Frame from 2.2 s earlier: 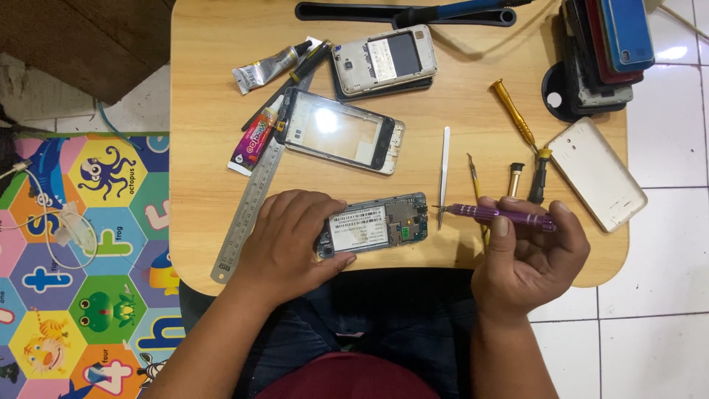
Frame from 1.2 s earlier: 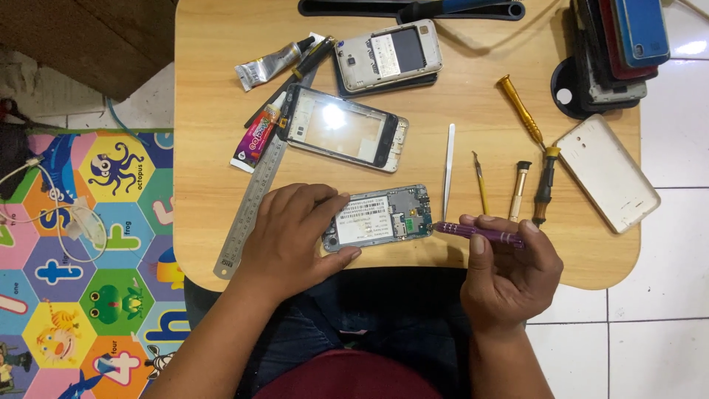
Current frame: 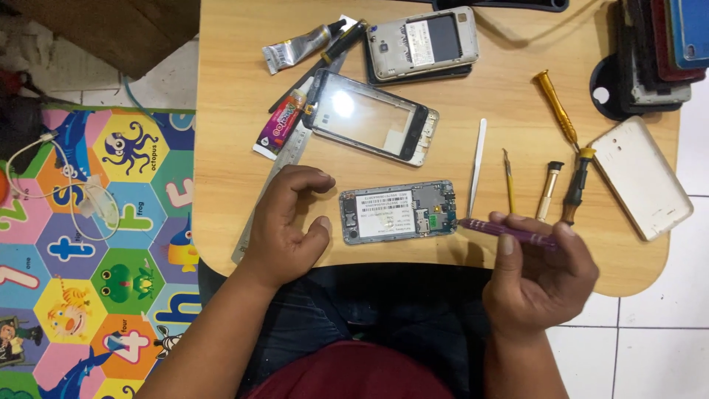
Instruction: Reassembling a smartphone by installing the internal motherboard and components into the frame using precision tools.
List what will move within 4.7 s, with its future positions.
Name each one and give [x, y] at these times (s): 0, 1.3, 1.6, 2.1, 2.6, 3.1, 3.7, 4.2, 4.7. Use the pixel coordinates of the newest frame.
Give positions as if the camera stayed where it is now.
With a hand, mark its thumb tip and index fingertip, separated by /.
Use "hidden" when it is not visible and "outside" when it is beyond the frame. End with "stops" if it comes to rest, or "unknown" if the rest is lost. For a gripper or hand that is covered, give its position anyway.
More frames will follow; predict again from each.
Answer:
purple precision screwdriver: [510, 232] [504, 200] stops
thin yellow pry tool: [510, 186] [517, 203] [521, 199] [534, 193] [617, 239] [562, 286] [550, 319] [540, 325] [481, 376]
left hand: [322, 223]/[327, 181] [371, 231]/[371, 192] [373, 231]/[373, 189] [371, 231]/[372, 187] [366, 231]/[369, 186] [389, 265]/[391, 243] [440, 328]/[440, 330] [431, 324]/[433, 330] [412, 317]/[411, 316]
right hand: [513, 233]/[563, 226] [571, 210]/[572, 203] [547, 217]/[554, 211] [552, 221]/[554, 201] [586, 257]/[589, 236] [553, 288]/[559, 270] [502, 312]/[527, 292] [493, 323]/[513, 300] [458, 361]/[445, 349]

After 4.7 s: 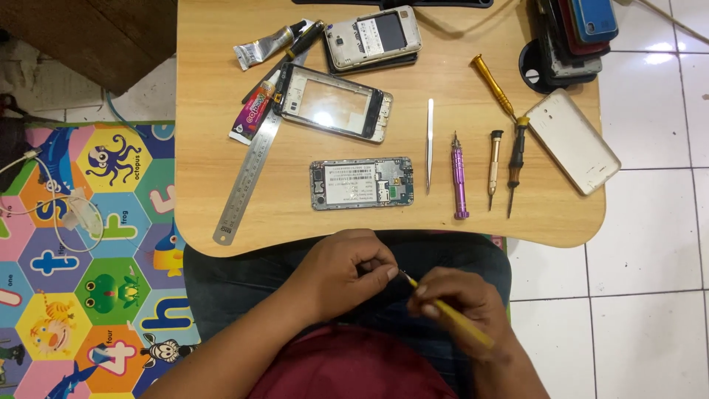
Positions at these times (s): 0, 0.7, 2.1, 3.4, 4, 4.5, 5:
thin yellow pry tool: [452, 314] [427, 219] [436, 196] hidden hidden [478, 168] [478, 168]
phone display panel with motherboard: [361, 184] [361, 184] [361, 184] [352, 195] [360, 194] [364, 193] [371, 194]
grey phone mid-frame: [361, 184] [361, 184] [361, 184] [352, 195] [360, 194] [364, 193] [371, 194]
left hand: [388, 273]/[387, 273] [371, 219]/[363, 166] [368, 223]/[373, 174] [360, 224]/[360, 178] [360, 224]/[368, 192] stops
right hand: [433, 312]/[420, 298] [451, 247]/[437, 221] [458, 222]/[447, 201] [378, 221]/[381, 213] [392, 227]/[396, 179] [460, 175]/[467, 155] [435, 163]/[436, 156]

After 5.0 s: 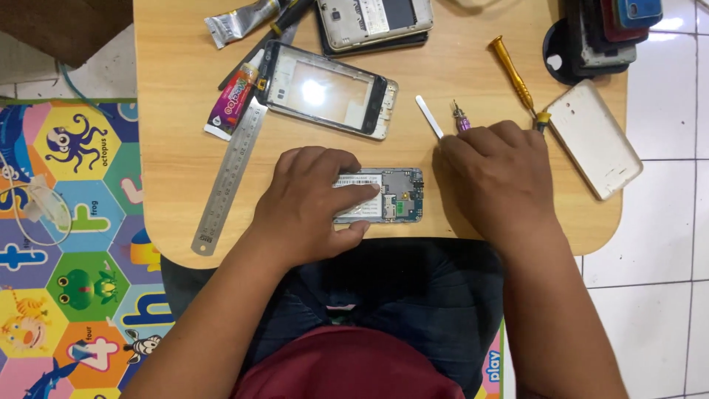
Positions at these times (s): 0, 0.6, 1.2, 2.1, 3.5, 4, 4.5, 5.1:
silver tweezers: [432, 120] [437, 159] [412, 195] [408, 191] [405, 224] [406, 234] [402, 237] [400, 237]
phone display panel with motherboard: [371, 195] [367, 201] [355, 183] [365, 186] [362, 188] [361, 189] [364, 190] [372, 191]
grey phone mid-frame: [371, 195] [367, 201] [355, 183] [365, 186] [362, 188] [361, 189] [364, 190] [372, 191]
left hand: [360, 226]/[371, 192] [350, 229]/[360, 188] [408, 242]/[370, 181] [386, 248]/[379, 196] [388, 250]/[377, 197] [388, 249]/[374, 198] [389, 250]/[374, 200] [382, 209]/[374, 194]
right hand: [446, 154]/[448, 146] [472, 172]/[457, 155] [445, 211]/[431, 186] [442, 204]/[430, 184] [437, 239]/[418, 215] [433, 249]/[419, 225] [429, 262]/[417, 232] [428, 253]/[416, 236]

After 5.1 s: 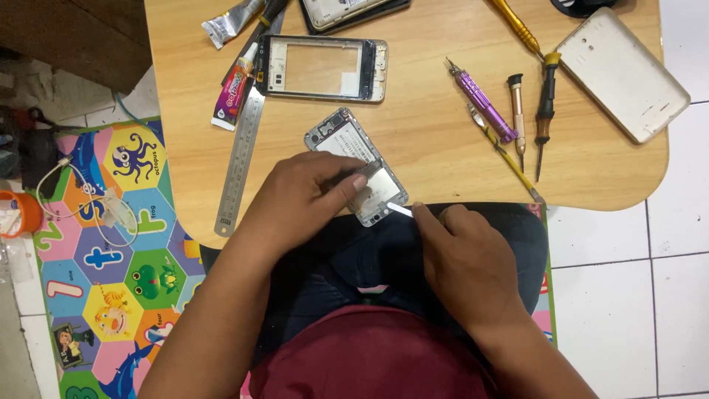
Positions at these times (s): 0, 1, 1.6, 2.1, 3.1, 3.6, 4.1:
silver tweezers: [402, 211] hidden hidden hidden [406, 191] [399, 192] [392, 183]
phone display panel with motherboard: [357, 164] [360, 166] [371, 175] [380, 184] [366, 182] stops
grey phone mid-frame: [357, 164] [360, 166] [371, 175] [380, 184] [366, 182] stops
left hand: [362, 180]/[361, 167] [331, 186]/[333, 163] [355, 199]/[354, 149] [387, 218]/[389, 149] [355, 212]/[375, 150] stops
right hand: [427, 224]/[414, 207] [396, 204]/[411, 186] [410, 197]/[418, 181] [417, 186]/[419, 182] [438, 207]/[425, 187] [423, 205]/[413, 190] [422, 195]/[412, 181]

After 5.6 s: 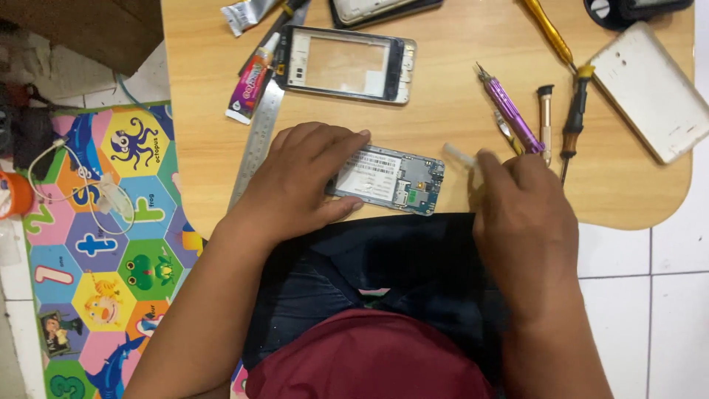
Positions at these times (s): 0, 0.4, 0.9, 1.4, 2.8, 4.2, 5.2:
silver tweezers: [462, 156] [453, 115] [459, 129] stops
phone display panel with motherboard: [385, 180] [382, 182] [394, 182] [395, 177] [396, 184] [389, 165] [381, 181]
grey phone mid-frame: [385, 180] [382, 182] [394, 182] [394, 174] [391, 182] [388, 165] [387, 191]
left hand: [354, 207]/[365, 138] [356, 212]/[366, 148] [367, 207]/[364, 159] [373, 200]/[366, 162] [352, 185]/[353, 160] [355, 168]/[353, 159] [345, 201]/[354, 200]
right hand: [482, 179]/[482, 155] [461, 154]/[466, 147] [408, 194]/[454, 149] [417, 192]/[462, 141] [432, 203]/[444, 184] [419, 189]/[409, 174] [452, 228]/[452, 207]

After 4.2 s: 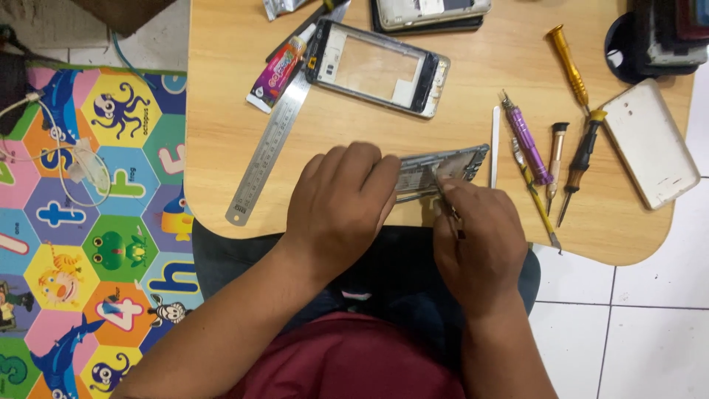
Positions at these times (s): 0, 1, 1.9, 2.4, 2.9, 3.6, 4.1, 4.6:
phone display panel with motherboard: [425, 176] [414, 191] [428, 159] [436, 161] [417, 180] [422, 155] [421, 149] [429, 139]
grey phone mid-frame: [428, 176] [420, 201] [432, 160] [441, 163] [415, 199] [433, 168] [429, 159] [437, 159]
left hand: [391, 174]/[394, 165] [375, 206]/[386, 206] [394, 131]/[391, 125] [405, 132]/[398, 135] [374, 180]/[363, 176] [376, 164]/[386, 140] [381, 152]/[405, 124] [382, 142]/[385, 126]
right hand: [447, 203]/[444, 188] [470, 244]/[473, 224] [463, 149]/[471, 129] [469, 154]/[482, 148] [451, 210]/[463, 208] [446, 187]/[474, 175] [454, 177]/[463, 167] [462, 166]/[470, 152]

